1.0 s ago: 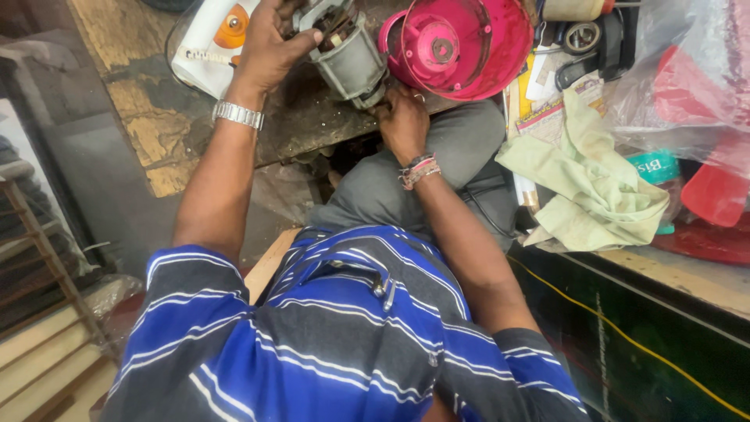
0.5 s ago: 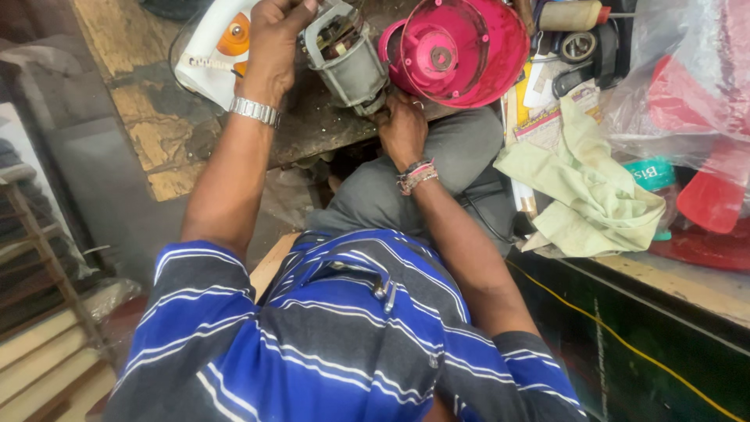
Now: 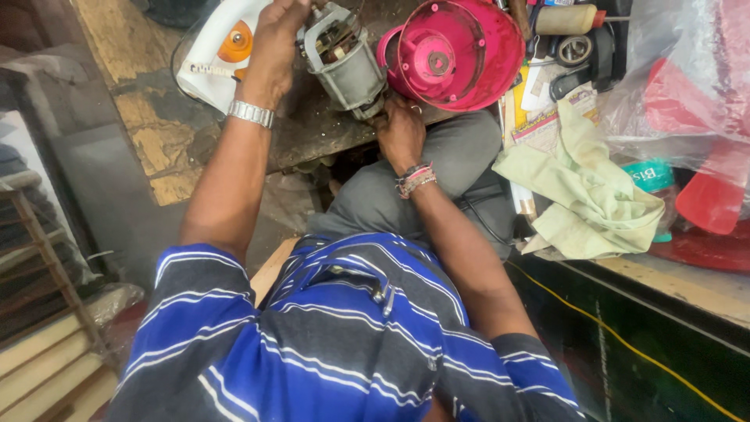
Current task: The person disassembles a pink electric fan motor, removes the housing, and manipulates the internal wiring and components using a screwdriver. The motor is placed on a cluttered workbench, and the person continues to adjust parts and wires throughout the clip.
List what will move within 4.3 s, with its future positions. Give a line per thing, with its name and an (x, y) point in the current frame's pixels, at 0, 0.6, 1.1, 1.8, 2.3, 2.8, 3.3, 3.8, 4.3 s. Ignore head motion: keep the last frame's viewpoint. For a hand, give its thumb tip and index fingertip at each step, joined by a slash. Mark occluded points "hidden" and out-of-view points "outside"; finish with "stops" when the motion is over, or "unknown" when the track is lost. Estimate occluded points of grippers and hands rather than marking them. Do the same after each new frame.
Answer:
grey electric motor: (347, 66) (346, 65) (345, 66) (343, 69) (347, 69) (364, 57) (370, 30) (374, 36) (372, 44)
left hand: (308, 3)/(319, 3) (318, 1)/(319, 0) outside/(316, 11) outside/(300, 6) (324, 3)/(312, 11) (334, 8)/(326, 8) (329, 46)/(284, 25) (352, 37)/(311, 21) (330, 73)/(286, 47)
right hand: (381, 119)/(384, 113) (377, 119)/(384, 112) (377, 118)/(383, 112) (377, 121)/(385, 115) (379, 121)/(388, 110) (372, 116)/(383, 113) (410, 127)/(413, 120) (445, 57)/(448, 58) (441, 59)/(447, 56)

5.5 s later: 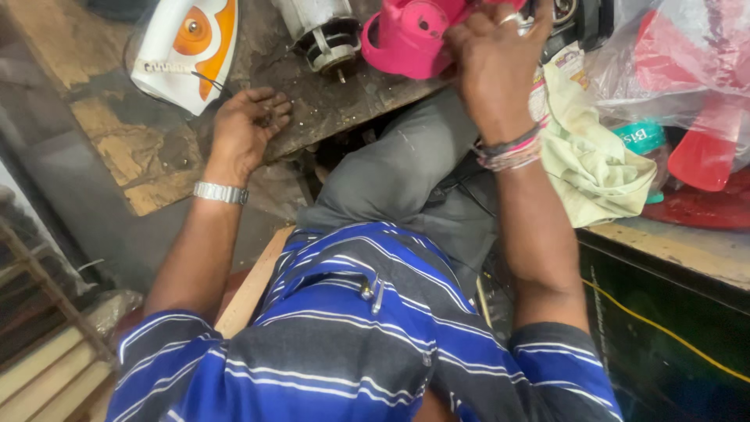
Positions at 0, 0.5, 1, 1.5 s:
pink plastic housing: (422, 33) (395, 19) (239, 57) (247, 40)
left hand: (267, 111)/(271, 92) (285, 120)/(283, 96) (242, 62)/(269, 51) (234, 56)/(255, 37)
right hand: (465, 47)/(455, 45) (452, 32)/(445, 20) (290, 48)/(292, 38) (311, 16)/(298, 24)

